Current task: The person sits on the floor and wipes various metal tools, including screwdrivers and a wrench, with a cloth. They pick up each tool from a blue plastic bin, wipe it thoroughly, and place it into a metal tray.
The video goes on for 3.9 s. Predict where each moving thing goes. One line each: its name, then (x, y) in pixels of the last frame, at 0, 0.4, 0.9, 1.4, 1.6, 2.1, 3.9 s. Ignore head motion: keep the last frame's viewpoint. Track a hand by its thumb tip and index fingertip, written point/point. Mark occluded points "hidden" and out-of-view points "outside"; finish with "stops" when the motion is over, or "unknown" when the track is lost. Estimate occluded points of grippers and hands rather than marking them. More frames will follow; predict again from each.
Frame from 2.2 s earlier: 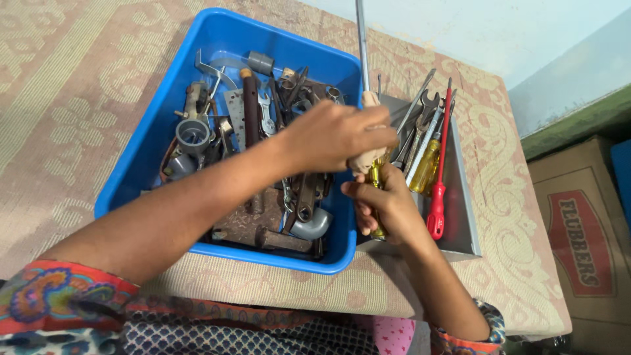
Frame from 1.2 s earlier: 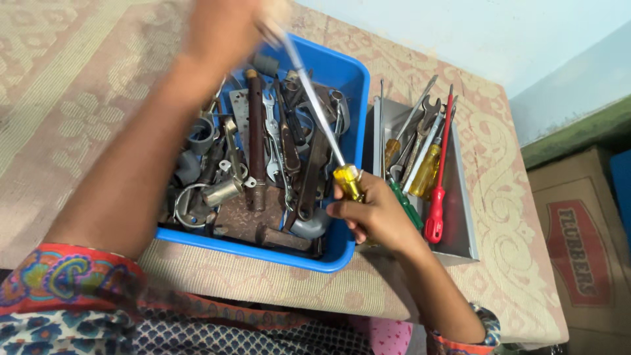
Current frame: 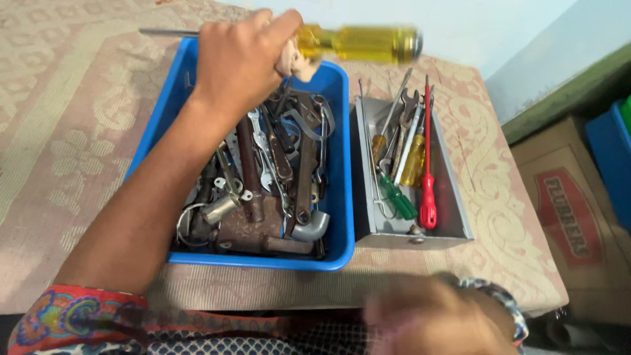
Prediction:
long screwdriver with yellow handle: (281, 39) (297, 57) (285, 46) (284, 43) (284, 41) (286, 46) (288, 106)
beige cloth: (294, 59) (302, 67) (294, 60) (294, 60) (294, 57) (297, 62) (224, 25)
left hand: (286, 55)/(297, 33) (289, 46)/(303, 41) (289, 44)/(295, 38) (284, 39)/(296, 30) (288, 41)/(294, 34) (289, 43)/(295, 38) (246, 35)/(246, 16)
right hand: (409, 263)/(431, 235) (454, 274)/(488, 258) (465, 296)/(499, 284) (483, 303)/(512, 296) (474, 284)/(496, 273) (474, 285)/(488, 271) (321, 180)/(337, 168)

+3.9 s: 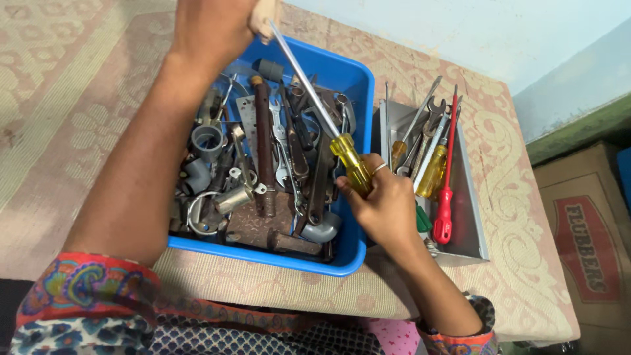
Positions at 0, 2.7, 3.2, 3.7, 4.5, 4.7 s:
long screwdriver with yellow handle: (317, 104) (350, 78) (323, 79) (531, 49) (415, 56) (396, 52)
beige cloth: (263, 18) (338, 67) (346, 105) outside (369, 85) (367, 84)
left hand: (283, 29)/(285, 10) (335, 41)/(337, 31) (366, 67)/(376, 64) outside (351, 65)/(356, 47) (341, 70)/(354, 42)
right hand: (342, 180)/(359, 170) (415, 156)/(438, 116) (387, 128)/(406, 104) (595, 134)/(622, 116) (555, 71)/(626, 26) (478, 66)/(550, 33)

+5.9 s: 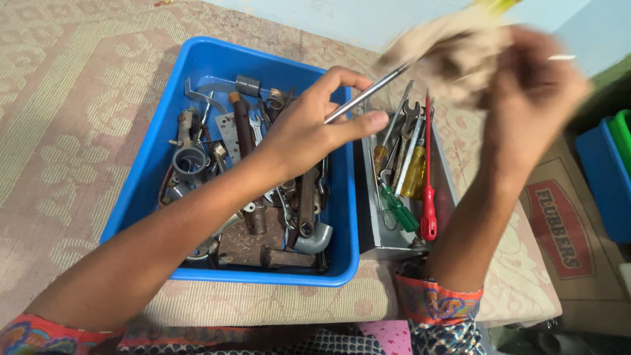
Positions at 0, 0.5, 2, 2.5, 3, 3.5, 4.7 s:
long screwdriver with yellow handle: (380, 84) (391, 77) (361, 97) (354, 103) (353, 107) (350, 103) (343, 98)
beige cloth: (454, 54) (499, 51) (463, 60) (488, 43) (481, 39) (451, 48) (374, 75)
left hand: (375, 123)/(365, 93) (356, 102)/(354, 94) (350, 120)/(335, 111) (341, 120)/(332, 116) (341, 119)/(340, 108) (334, 118)/(324, 123) (331, 111)/(318, 117)
right hand: (511, 50)/(505, 33) (503, 32)/(524, 28) (462, 62)/(468, 59) (489, 55)/(486, 34) (476, 58)/(475, 40) (444, 76)/(444, 60) (384, 101)/(381, 91)

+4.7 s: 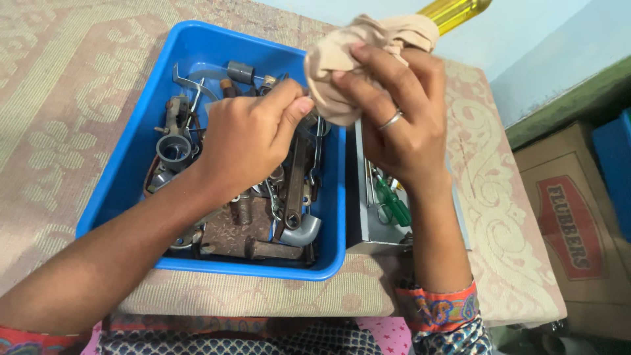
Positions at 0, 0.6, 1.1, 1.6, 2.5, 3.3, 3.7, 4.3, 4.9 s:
long screwdriver with yellow handle: (325, 85) (333, 92) (322, 90) (318, 91) (317, 99) (320, 103) (310, 98) (312, 90) (317, 106)
beige cloth: (360, 59) (432, 44) (430, 38) (438, 37) (395, 37) (432, 44) (432, 69) (349, 114) (417, 53)
left hand: (311, 99)/(299, 106) (315, 105)/(307, 111) (316, 104)/(307, 94) (307, 99)/(299, 102) (307, 97)/(306, 97) (319, 119)/(306, 99) (314, 105)/(303, 97) (303, 105)/(303, 85) (322, 113)/(307, 104)
right hand: (373, 90)/(367, 78) (445, 53)/(437, 39) (447, 63)/(431, 42) (429, 56)/(426, 40) (375, 77)/(378, 71) (419, 64)/(421, 66) (449, 84)/(473, 41) (395, 117)/(377, 107) (449, 53)/(432, 26)

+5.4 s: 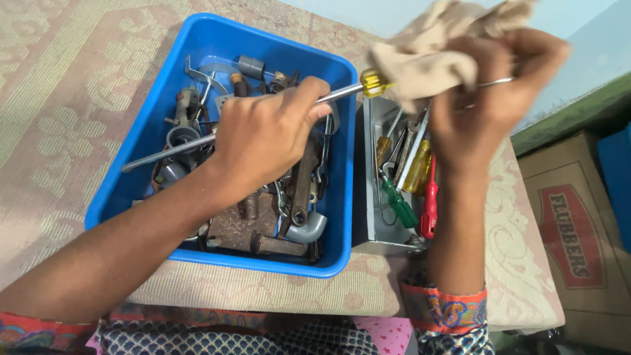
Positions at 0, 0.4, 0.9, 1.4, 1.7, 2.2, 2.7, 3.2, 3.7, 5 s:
long screwdriver with yellow handle: (323, 99) (317, 96) (319, 83) (321, 82) (323, 95) (316, 91) (319, 92) (318, 87) (317, 99) (321, 105)
beige cloth: (434, 57) (442, 55) (378, 64) (409, 76) (479, 83) (418, 62) (420, 51) (428, 65) (448, 42) (463, 40)
left hand: (328, 107)/(317, 96) (316, 94)/(305, 102) (314, 86)/(307, 94) (319, 84)/(308, 92) (323, 95)/(311, 98) (315, 94)/(309, 98) (319, 93)/(308, 97) (315, 88)/(312, 94) (320, 98)/(310, 104) (321, 105)/(313, 109)
right hand: (444, 64)/(457, 35) (441, 54)/(468, 40) (398, 80)/(397, 51) (433, 75)/(436, 30) (472, 66)/(609, 21) (430, 68)/(422, 40) (436, 61)/(422, 25) (454, 86)/(437, 75) (419, 69)/(420, 65) (385, 82)/(379, 55)

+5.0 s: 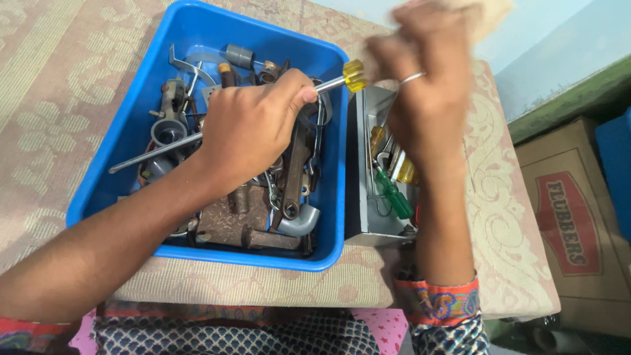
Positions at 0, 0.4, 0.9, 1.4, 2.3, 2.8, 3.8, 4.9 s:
long screwdriver with yellow handle: (311, 92) (314, 96) (309, 92) (309, 92) (438, 53) (424, 14) (400, 56) (447, 51)
beige cloth: (458, 20) (425, 54) (402, 35) (438, 25) (450, 26) (400, 30) (348, 86) (436, 50)
left hand: (311, 91)/(303, 97) (323, 100)/(311, 99) (316, 90)/(303, 88) (330, 99)/(318, 84) (328, 112)/(327, 124) (319, 96)/(314, 127) (314, 108)/(312, 93) (340, 125)/(343, 149)
right hand: (377, 66)/(370, 37) (450, 53)/(443, 39) (349, 82)/(334, 70) (388, 60)/(381, 48) (375, 63)/(373, 53) (351, 80)/(345, 64) (353, 109)/(330, 87) (389, 58)/(394, 43)

